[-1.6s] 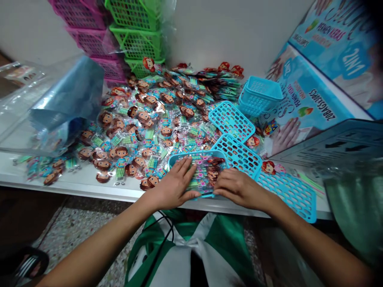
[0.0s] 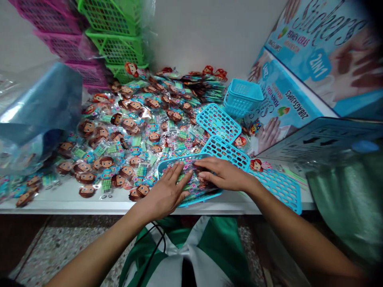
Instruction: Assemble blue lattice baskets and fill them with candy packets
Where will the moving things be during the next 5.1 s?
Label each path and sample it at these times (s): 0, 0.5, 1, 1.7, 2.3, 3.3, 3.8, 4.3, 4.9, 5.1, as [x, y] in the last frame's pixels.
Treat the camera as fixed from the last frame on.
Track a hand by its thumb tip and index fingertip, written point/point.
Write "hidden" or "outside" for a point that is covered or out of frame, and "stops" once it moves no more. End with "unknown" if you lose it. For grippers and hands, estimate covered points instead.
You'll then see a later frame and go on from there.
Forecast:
blue lattice basket filled with candy packets: [190, 179] [190, 179] [190, 179] [192, 184] [192, 182] [190, 183] [189, 185] stops
blue lattice lid: [226, 155] [224, 157] [224, 144] [204, 174] [194, 179] [188, 180] [186, 181] stops
right hand: [203, 178]/[194, 165] [222, 159]/[230, 138] [241, 146]/[239, 142] [203, 154]/[192, 151] [184, 167]/[179, 155] [180, 168]/[175, 156] [177, 170]/[174, 156] [180, 161]/[179, 157] [177, 174]/[177, 156] [175, 178]/[177, 157]

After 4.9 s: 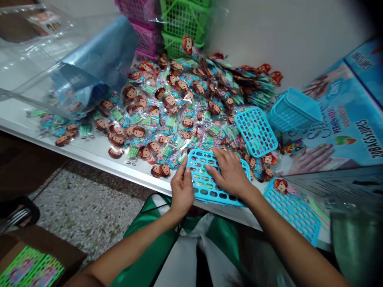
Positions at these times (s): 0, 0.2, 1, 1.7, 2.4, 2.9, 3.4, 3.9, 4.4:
blue lattice lid: [218, 177] [217, 176] [220, 176] [226, 166] [218, 177] [217, 180] [217, 180] [216, 178] [215, 177]
left hand: [191, 168]/[188, 157] [187, 171]/[188, 158] [216, 198]/[213, 166] [214, 190]/[186, 151] [193, 196]/[186, 157] [187, 173]/[189, 159] [189, 171]/[191, 153] [186, 162]/[189, 150] [194, 162]/[196, 145]
right hand: [207, 166]/[210, 148] [204, 168]/[210, 149] [212, 153]/[211, 151] [232, 144]/[229, 147] [216, 155]/[214, 152] [212, 154]/[210, 150] [211, 154]/[207, 153] [206, 156]/[200, 147] [206, 152]/[201, 151]

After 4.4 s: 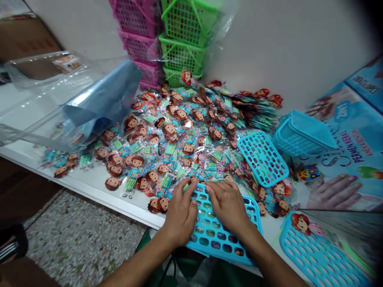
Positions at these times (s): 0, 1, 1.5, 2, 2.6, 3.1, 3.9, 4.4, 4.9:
blue lattice basket filled with candy packets: [220, 225] [228, 228] [226, 216] [221, 202] [221, 204] [224, 207] [217, 217] [216, 214] [216, 213]
blue lattice lid: [221, 222] [233, 222] [230, 208] [226, 196] [225, 198] [229, 202] [231, 219] [233, 225] [228, 227]
left hand: [195, 201]/[198, 180] [220, 235]/[215, 185] [204, 189]/[213, 181] [206, 188]/[210, 184] [209, 187]/[216, 183] [216, 195]/[223, 184] [229, 262]/[245, 210] [227, 256]/[245, 213] [228, 261]/[244, 223]
right hand: [209, 187]/[203, 184] [251, 192]/[240, 191] [249, 189]/[241, 196] unknown

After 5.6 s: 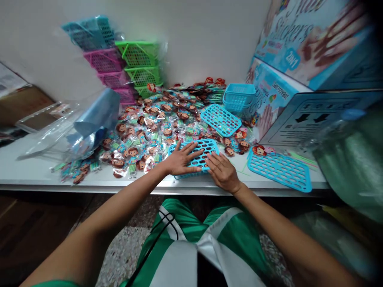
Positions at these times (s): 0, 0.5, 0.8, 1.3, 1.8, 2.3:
blue lattice lid: [194, 156] [209, 145] [205, 138] [175, 146] [155, 148] [168, 134]
left hand: [200, 169]/[205, 150] [200, 170]/[206, 150] [201, 170]/[203, 145] [168, 146]/[175, 148] [163, 152]/[169, 148] [173, 151]/[173, 146]
right hand: [210, 171]/[205, 160] [217, 147]/[214, 134] [204, 145]/[207, 134] [201, 149]/[203, 138] [182, 149]/[177, 137] [179, 144]/[178, 138]

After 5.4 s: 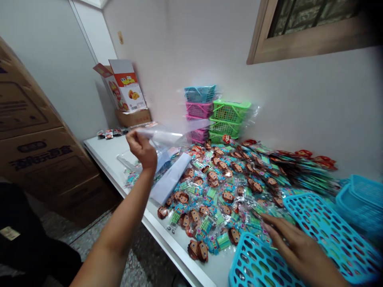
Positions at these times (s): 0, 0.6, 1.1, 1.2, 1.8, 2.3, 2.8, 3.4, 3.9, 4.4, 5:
clear plastic bag: [168, 133] [200, 212] [224, 233] [223, 235] [232, 242] [241, 249] [240, 241] [239, 241] [239, 247] [243, 258] [266, 283]
left hand: [139, 134]/[140, 133] [191, 195]/[193, 193] [212, 207]/[211, 206] [209, 201]/[208, 198] unknown
right hand: [267, 230]/[259, 216] [237, 221]/[246, 188] [284, 257]/[273, 248] [281, 285]/[282, 257] [250, 279]/[283, 259] [295, 270]/[283, 254] [291, 249]/[283, 253] [287, 234]/[271, 230] [275, 227]/[270, 228] [276, 238]/[277, 241] [281, 250]/[280, 254]

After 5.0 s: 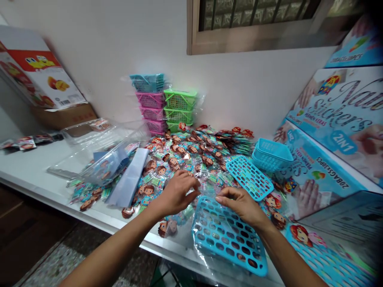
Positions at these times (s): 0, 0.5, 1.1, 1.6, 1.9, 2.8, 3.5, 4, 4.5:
blue lattice basket filled with candy packets: [229, 238] [229, 238] [229, 238] [229, 238] [229, 238] [229, 238] [230, 239] [229, 250] [224, 252]
blue lattice lid: [230, 234] [230, 234] [230, 234] [230, 234] [230, 234] [230, 234] [230, 233] [229, 246] [224, 251]
clear plastic bag: [208, 223] [206, 222] [190, 202] [194, 210] [196, 202] [201, 189] [174, 196] [175, 180] [180, 173]
left hand: [200, 192]/[201, 191] [196, 197]/[201, 190] [187, 186]/[176, 191] [199, 194]/[197, 205] [198, 192]/[195, 203] [179, 179]/[183, 174] [160, 169]/[162, 166] [181, 183]/[183, 180] [184, 185]/[186, 183]
right hand: [217, 198]/[218, 201] [217, 199]/[217, 202] [214, 192]/[220, 182] [193, 201]/[194, 199] [204, 192]/[203, 197] [220, 207]/[216, 204] [209, 232]/[210, 210] [229, 219]/[235, 216] [225, 229]/[212, 221]

